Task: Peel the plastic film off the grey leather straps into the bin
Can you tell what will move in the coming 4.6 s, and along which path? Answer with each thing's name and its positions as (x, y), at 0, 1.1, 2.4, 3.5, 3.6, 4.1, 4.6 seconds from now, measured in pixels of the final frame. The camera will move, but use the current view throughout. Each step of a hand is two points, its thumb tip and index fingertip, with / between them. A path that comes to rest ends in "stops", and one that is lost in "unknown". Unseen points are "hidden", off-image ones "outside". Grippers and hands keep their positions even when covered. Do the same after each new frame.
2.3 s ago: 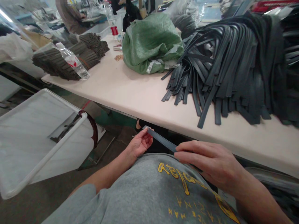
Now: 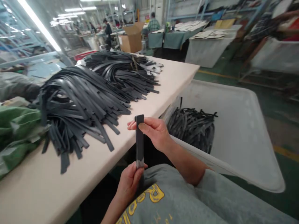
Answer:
grey leather strap: hidden hidden (134, 102) (128, 110) stops
bundle of clear plastic sleeves: hidden hidden hidden (66, 98) (66, 99) (74, 112) (73, 114)
left hand: (142, 168)/(147, 168) (132, 165)/(134, 160) (59, 104)/(63, 102) (49, 87)/(51, 93) (52, 92)/(52, 97) (62, 126)/(70, 133) (32, 122)/(52, 125)
right hand: (139, 125)/(131, 130) (111, 128)/(103, 131) (134, 104)/(135, 109) (127, 108)/(130, 113) stops

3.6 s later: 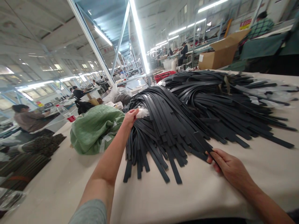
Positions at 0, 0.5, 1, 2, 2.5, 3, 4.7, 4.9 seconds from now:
grey leather strap: (208, 154) (209, 152) (208, 152) (209, 152) (219, 166) outside hidden outside
clear plastic sleeve: hidden (133, 136) (131, 137) (121, 149) outside outside outside outside
bundle of clear plastic sleeves: (143, 113) (144, 125) (143, 126) (143, 128) stops
left hand: (140, 110)/(139, 113) (136, 138)/(138, 146) (124, 129)/(130, 133) (110, 167)/(110, 170) outside outside outside outside
right hand: (210, 152)/(209, 159) (210, 152)/(208, 157) (209, 152)/(207, 157) (209, 151)/(207, 156) (206, 155)/(206, 158) outside unknown

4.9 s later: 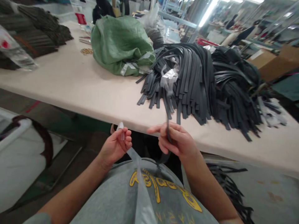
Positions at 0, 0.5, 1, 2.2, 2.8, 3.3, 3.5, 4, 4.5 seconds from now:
grey leather strap: (168, 137) (121, 126) (113, 120) (127, 129) (129, 128) (127, 129) (118, 128) (127, 129) (149, 141)
clear plastic sleeve: (121, 127) (124, 136) (125, 131) (102, 124) (101, 130) (104, 130) (107, 128) (114, 128) (114, 130)
left hand: (125, 128)/(125, 130) (127, 143)/(129, 148) (129, 136)/(131, 136) (109, 125)/(110, 127) (112, 128)/(113, 131) (116, 129)/(117, 132) (122, 129)/(123, 131) (117, 128)/(118, 130) (115, 130)/(116, 133)
right hand: (168, 129)/(153, 135) (128, 129)/(124, 134) (121, 121)/(120, 126) (138, 133)/(135, 126) (136, 127)/(133, 122) (130, 128)/(127, 118) (127, 128)/(123, 121) (127, 132)/(123, 123) (174, 140)/(161, 146)

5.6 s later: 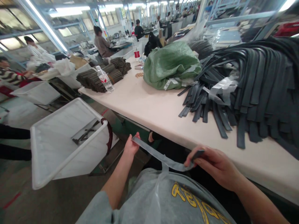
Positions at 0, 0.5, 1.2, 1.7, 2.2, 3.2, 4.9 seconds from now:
grey leather strap: (164, 160) (165, 164) (285, 186) outside hidden hidden hidden
clear plastic sleeve: (156, 155) (171, 170) (271, 205) outside hidden hidden hidden
clear plastic sleeve: (158, 198) (158, 198) (158, 198) (158, 198) (158, 198) (226, 200) (159, 125)
left hand: (132, 135)/(136, 132) (155, 121)/(157, 117) (289, 172)/(279, 166) (262, 219)/(267, 216) (220, 175)/(220, 171) (194, 144)/(201, 148) (150, 147)/(145, 150)
right hand: (192, 157)/(188, 162) (204, 137)/(196, 134) outside unknown

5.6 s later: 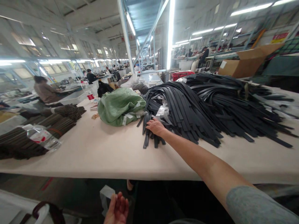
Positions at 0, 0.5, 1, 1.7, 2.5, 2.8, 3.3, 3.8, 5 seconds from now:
grey leather strap: (151, 128) (150, 129) (161, 162) (157, 163) (151, 166) (164, 170) (131, 186) (140, 197) outside
clear plastic sleeve: (107, 197) (114, 186) (118, 182) (119, 186) (108, 191) (108, 196) (122, 188) (120, 192) (121, 223)
left hand: (119, 196)/(115, 196) (121, 185)/(119, 183) (118, 183)/(119, 182) (118, 185)/(120, 183) (116, 189)/(119, 186) (117, 189)/(120, 186) (122, 188)/(125, 187) (120, 192)/(122, 189) (86, 202)/(91, 195)
right hand: (148, 129)/(148, 129) (148, 141)/(143, 140) (136, 184)/(129, 172) (131, 188)/(124, 177) (128, 186)/(120, 178) (130, 186)/(122, 179) (134, 188)/(127, 185) (150, 202)/(139, 209) (152, 209)/(152, 216)

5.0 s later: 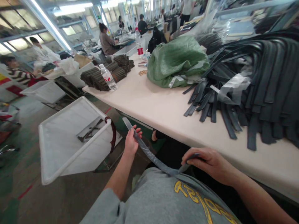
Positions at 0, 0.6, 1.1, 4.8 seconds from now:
grey leather strap: (153, 159) (210, 150) outside hidden
clear plastic sleeve: (147, 152) (200, 175) (244, 189) hidden
left hand: (132, 129)/(135, 127) (190, 152)/(194, 153) (255, 197)/(249, 200) (286, 111)/(296, 114)
right hand: (186, 159)/(183, 162) (246, 135)/(227, 133) unknown

